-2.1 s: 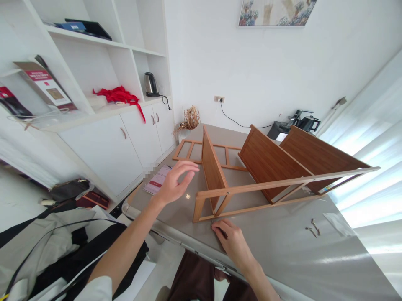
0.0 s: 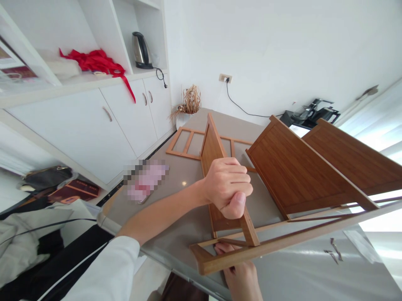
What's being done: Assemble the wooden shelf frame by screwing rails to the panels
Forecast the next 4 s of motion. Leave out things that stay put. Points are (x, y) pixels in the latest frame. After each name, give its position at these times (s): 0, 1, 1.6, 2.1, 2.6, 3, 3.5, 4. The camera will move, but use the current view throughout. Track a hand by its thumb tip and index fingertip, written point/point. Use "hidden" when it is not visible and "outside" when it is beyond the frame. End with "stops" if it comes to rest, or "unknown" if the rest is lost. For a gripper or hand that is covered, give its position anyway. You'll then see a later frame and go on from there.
small metal hex key: hidden hidden (240, 268) (233, 265) (231, 268) (233, 262) (240, 250) (228, 253)
left hand: (247, 194)/(232, 198) (233, 218)/(255, 193) (244, 269)/(270, 226) (264, 284)/(259, 216) (262, 266)/(261, 219) (262, 266)/(259, 219) (261, 266)/(256, 217) (259, 263)/(256, 215)
right hand: (222, 254)/(216, 247) (220, 251)/(223, 243) (247, 272)/(233, 266) (241, 268)/(229, 263) (240, 273)/(226, 266) (237, 268)/(235, 271) (246, 250)/(240, 250) (234, 268)/(228, 268)

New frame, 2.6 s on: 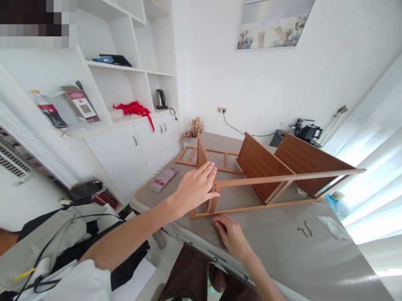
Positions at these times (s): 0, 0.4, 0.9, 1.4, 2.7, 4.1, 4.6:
small metal hex key: (214, 221) (216, 218) (221, 211) (214, 215) (214, 217) stops
right hand: (219, 222)/(212, 221) (218, 220)/(218, 225) (224, 210)/(221, 211) (217, 222)/(214, 225) (218, 221)/(213, 222) (218, 224)/(215, 226) (216, 223)/(213, 226)

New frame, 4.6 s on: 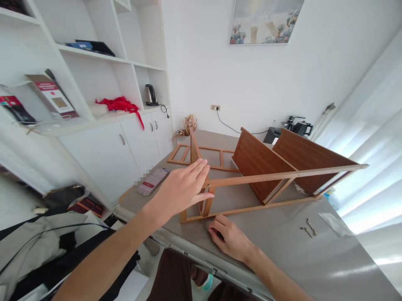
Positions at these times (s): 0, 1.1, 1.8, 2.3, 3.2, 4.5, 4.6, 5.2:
small metal hex key: (209, 227) (203, 224) (203, 224) (203, 225) (203, 224) (202, 227) (201, 226) (200, 223)
left hand: (211, 192)/(209, 168) (209, 195)/(205, 169) (215, 198)/(206, 168) (212, 194)/(203, 174) stops
right hand: (213, 230)/(210, 234) (206, 229)/(203, 233) (206, 229)/(203, 234) (207, 229)/(204, 233) (206, 227)/(204, 232) (208, 231)/(203, 234) (208, 230)/(203, 233) (206, 227)/(202, 230)

